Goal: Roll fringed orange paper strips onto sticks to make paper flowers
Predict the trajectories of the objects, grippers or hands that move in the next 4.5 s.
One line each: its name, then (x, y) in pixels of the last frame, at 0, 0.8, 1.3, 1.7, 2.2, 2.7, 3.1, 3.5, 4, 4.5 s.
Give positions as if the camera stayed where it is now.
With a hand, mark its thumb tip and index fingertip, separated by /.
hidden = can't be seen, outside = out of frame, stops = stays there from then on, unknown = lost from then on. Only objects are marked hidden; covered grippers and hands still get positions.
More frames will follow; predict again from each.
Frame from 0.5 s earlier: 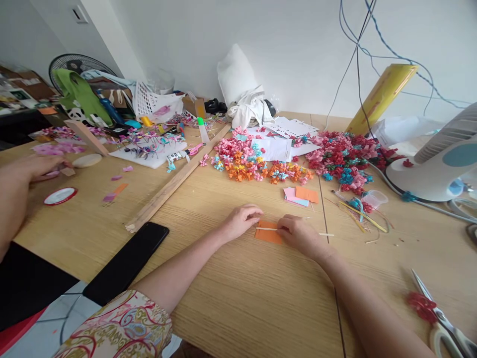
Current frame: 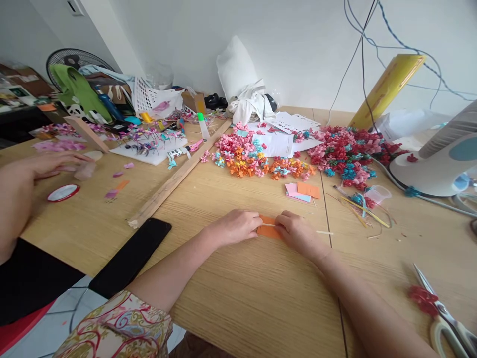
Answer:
thin pale stick: (319, 232) (318, 234) (315, 232) (313, 228) (310, 223) stops
left hand: (256, 234)/(257, 229) (263, 224)/(261, 227) (265, 225)/(264, 225) (264, 222)/(263, 223) stops
right hand: (278, 224)/(278, 228) (276, 224)/(275, 229) (276, 225)/(272, 229) (273, 223)/(268, 223) (269, 220)/(264, 222) stops

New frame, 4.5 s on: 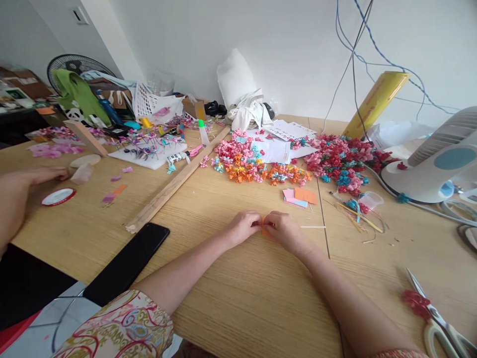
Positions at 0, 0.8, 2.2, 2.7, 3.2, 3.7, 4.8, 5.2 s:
thin pale stick: (307, 227) (306, 226) (306, 229) (306, 228) (308, 231) (307, 232) (306, 237) (306, 238)

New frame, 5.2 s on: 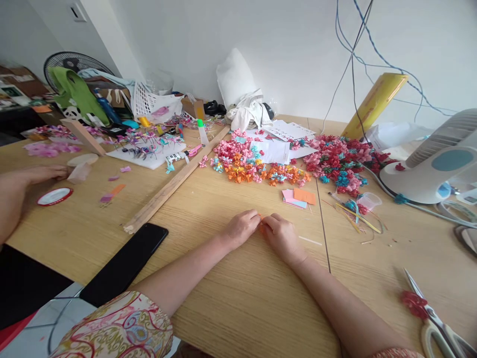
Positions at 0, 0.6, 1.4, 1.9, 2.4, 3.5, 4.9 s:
left hand: (259, 222)/(257, 226) (260, 221)/(257, 224) (258, 220)/(262, 215) (259, 222)/(258, 222) stops

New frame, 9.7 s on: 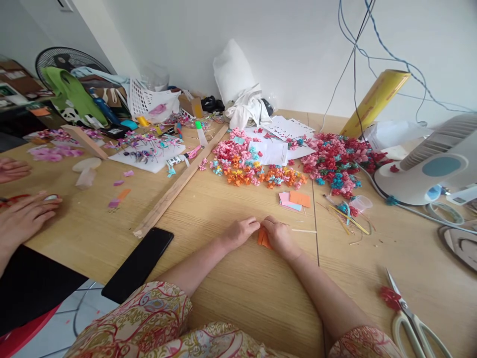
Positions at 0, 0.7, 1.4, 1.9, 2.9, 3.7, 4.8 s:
fringed orange paper strip: (265, 238) (267, 233) (267, 232) (266, 230) (263, 230) (264, 227) (266, 226)
thin pale stick: (298, 231) (302, 226) (282, 223) (318, 233) (310, 235) stops
left hand: (258, 228)/(256, 230) (261, 228)/(264, 218) (260, 225)/(263, 223) (255, 222)/(263, 218) (251, 232)/(251, 233) (251, 232)/(255, 228) (262, 225)/(260, 228)
right hand: (264, 226)/(262, 228) (269, 224)/(268, 225) (289, 222)/(290, 227) (281, 229)/(278, 232) (274, 228)/(272, 231) (271, 223)/(271, 226) (272, 223)/(273, 227)

